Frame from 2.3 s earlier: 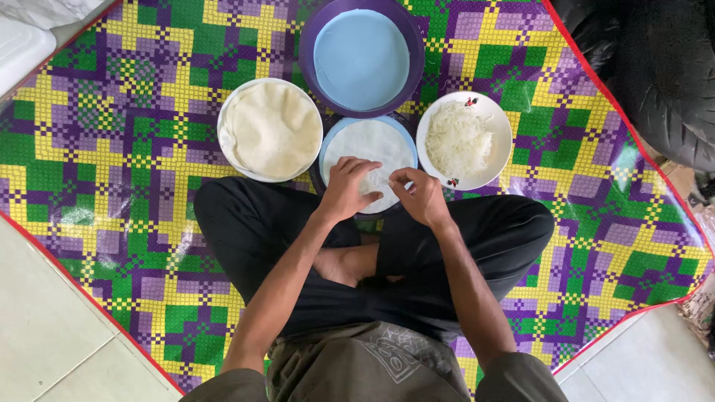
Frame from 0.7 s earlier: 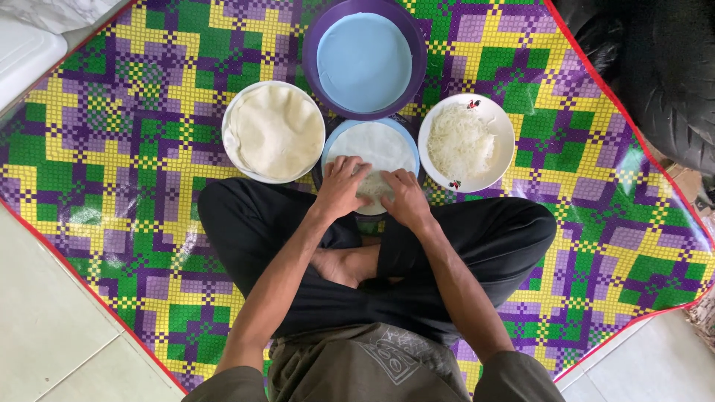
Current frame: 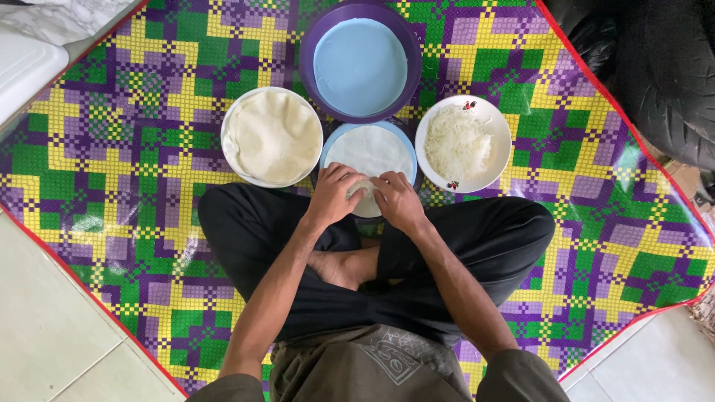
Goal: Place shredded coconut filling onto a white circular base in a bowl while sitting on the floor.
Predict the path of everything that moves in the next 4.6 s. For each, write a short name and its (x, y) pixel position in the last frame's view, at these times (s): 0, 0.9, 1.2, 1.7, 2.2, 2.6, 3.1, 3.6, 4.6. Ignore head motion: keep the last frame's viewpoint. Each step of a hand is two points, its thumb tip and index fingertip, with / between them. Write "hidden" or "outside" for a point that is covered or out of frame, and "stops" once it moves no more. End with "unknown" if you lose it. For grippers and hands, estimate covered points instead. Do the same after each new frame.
pinch of shredded coconut: hidden hidden hidden hidden hidden (487, 127) (476, 134) (473, 139) (373, 183)
left hand: (362, 190)/(365, 180) (372, 192)/(379, 184) (421, 175)/(425, 170) (446, 163)/(447, 155) (463, 137)/(462, 138) (456, 134)/(458, 132) (471, 135)/(472, 131) (463, 142)/(468, 135) (362, 187)/(365, 178)
right hand: (375, 191)/(372, 181) (440, 164)/(434, 157) (455, 161)/(454, 157) (478, 144)/(480, 141) (465, 147)/(461, 142) (492, 128)/(493, 127) (484, 137)/(484, 132) (480, 138)/(475, 134) (385, 185)/(383, 180)

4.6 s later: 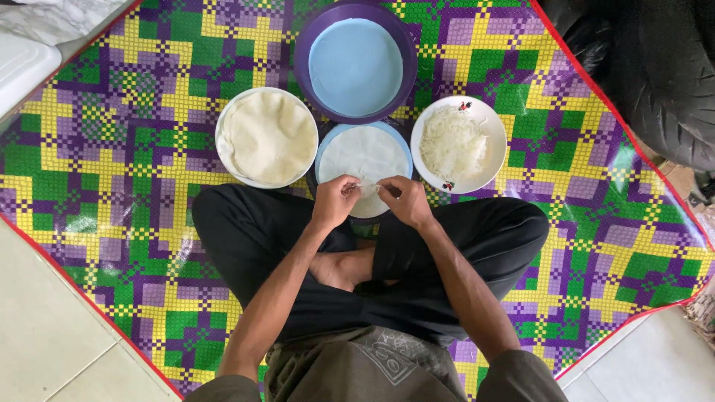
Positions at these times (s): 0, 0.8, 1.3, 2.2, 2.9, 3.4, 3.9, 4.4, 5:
small heap of shredded coconut: (368, 194) (368, 194) (368, 194) (365, 189) (371, 186) (375, 184) stops
left hand: (357, 189)/(360, 181) (361, 193)/(363, 182) (354, 185)/(356, 178) (359, 190)/(362, 187) (361, 193)/(362, 190) (396, 177)/(381, 188) (448, 154)/(451, 141) (440, 157)/(440, 154) (446, 150)/(448, 137)
right hand: (380, 188)/(378, 183) (366, 195)/(363, 176) (369, 193)/(369, 189) (374, 188)/(372, 182) (376, 190)/(372, 187) (449, 161)/(444, 152) (462, 145)/(461, 142) (455, 149)/(449, 146) (456, 136)/(454, 135)

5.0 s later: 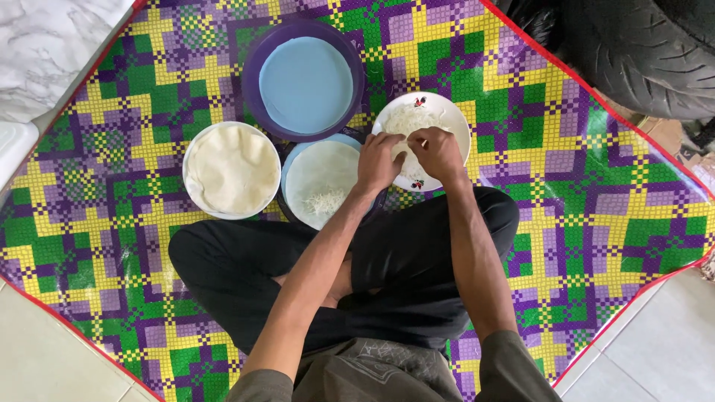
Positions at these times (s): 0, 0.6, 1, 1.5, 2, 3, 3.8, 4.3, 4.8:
small heap of shredded coconut: (325, 203) (325, 203) (316, 212) (306, 222) (304, 221) (312, 219) stops
pinch of shredded coconut: (408, 142) (404, 150) (354, 186) hidden hidden hidden hidden hidden hidden
pinch of shredded coconut: hidden hidden hidden hidden hidden hidden hidden (411, 153) (416, 139)
left hand: (405, 154)/(404, 140) (400, 154)/(401, 144) (352, 190)/(352, 184) (304, 218)/(313, 208) (306, 221)/(306, 220) (306, 225)/(313, 226) (402, 167)/(401, 147) (406, 149)/(406, 145) (416, 136)/(414, 130)
right hand: (410, 138)/(408, 137) (405, 151)/(404, 147) (361, 192)/(359, 189) (337, 210)/(329, 203) (332, 212)/(329, 210) (341, 209)/(331, 205) (413, 151)/(414, 146) (417, 156)/(413, 152) (406, 156)/(406, 140)

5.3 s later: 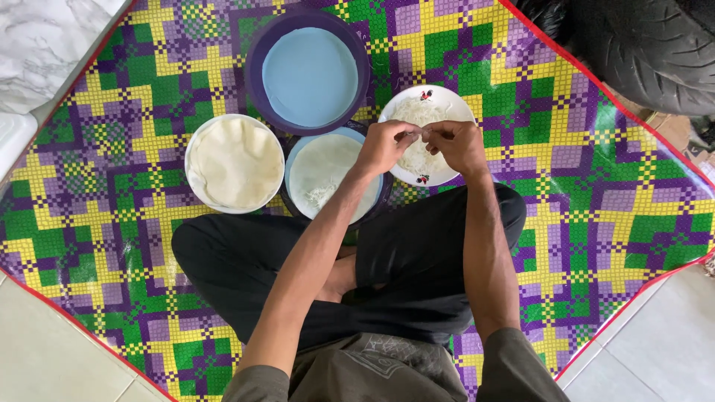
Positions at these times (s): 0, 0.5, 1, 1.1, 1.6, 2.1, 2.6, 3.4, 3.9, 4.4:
pinch of shredded coconut: (421, 133) (358, 174) hidden hidden hidden hidden hidden hidden hidden hidden
left hand: (418, 133)/(423, 129) (359, 175)/(364, 171) (334, 206)/(337, 184) (327, 205)/(327, 178) (329, 202)/(329, 194) (337, 172)/(329, 163) (332, 168)/(326, 170) (329, 199)/(329, 194) (355, 180)/(352, 181) (400, 149)/(400, 135)
right hand: (427, 134)/(424, 129) (420, 141)/(416, 137) (360, 194)/(349, 183) (345, 198)/(333, 186) (345, 200)/(338, 189) (345, 195)/(336, 191) (340, 194)/(338, 194) (349, 201)/(342, 196) (411, 147)/(408, 137) (411, 137)/(414, 133)

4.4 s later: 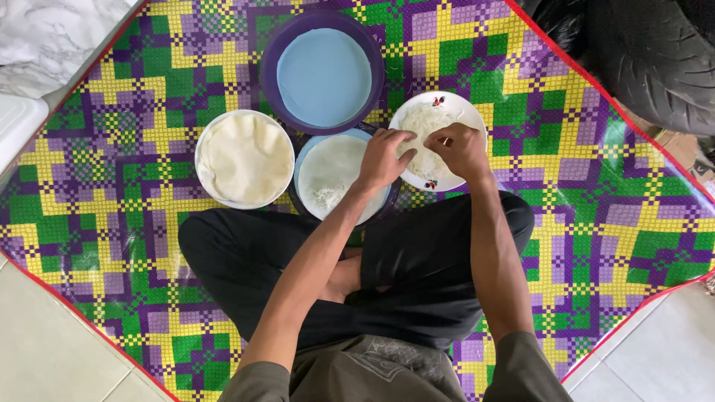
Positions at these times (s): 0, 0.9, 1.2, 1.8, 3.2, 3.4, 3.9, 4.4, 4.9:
pinch of shredded coconut: hidden (436, 134) (429, 134) (350, 180) hidden hidden hidden hidden hidden
left hand: (416, 152)/(417, 138) (428, 132)/(434, 131) (429, 134)/(429, 130) (349, 183)/(354, 175) (313, 211)/(322, 208) (308, 207)/(315, 201) (321, 210)/(314, 190) (307, 208)/(313, 194) (321, 206)/(323, 204)
right hand: (427, 141)/(430, 137) (444, 132)/(443, 131) (435, 134)/(435, 136) (370, 178)/(366, 174) (355, 199)/(344, 197) (349, 200)/(340, 196) (342, 204)/(339, 190) (340, 200)/(334, 200) (340, 205)/(336, 205)

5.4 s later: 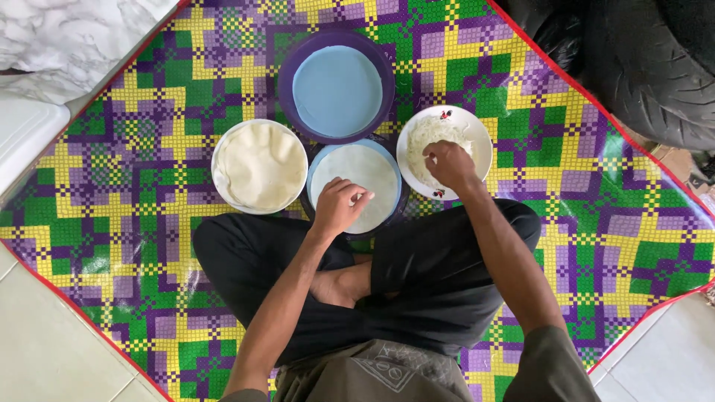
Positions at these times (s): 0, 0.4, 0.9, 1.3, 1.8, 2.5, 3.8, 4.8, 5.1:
pinch of shredded coconut: hidden hidden (433, 146) (433, 147) (435, 141) (415, 141) hidden hidden hidden
left hand: (370, 194)/(366, 196) (415, 166)/(416, 156) (435, 160)/(434, 137) (428, 153)/(431, 147) (444, 150)/(440, 136) (419, 142)/(420, 139) (335, 207)/(337, 204) (326, 210)/(333, 202) (339, 209)/(339, 202)
right hand: (428, 159)/(424, 154) (428, 156)/(425, 153) (433, 154)/(436, 142) (443, 145)/(439, 139) (439, 145)/(436, 138) (451, 144)/(450, 141) (348, 202)/(344, 198) (349, 207)/(342, 205) (353, 209)/(350, 208)

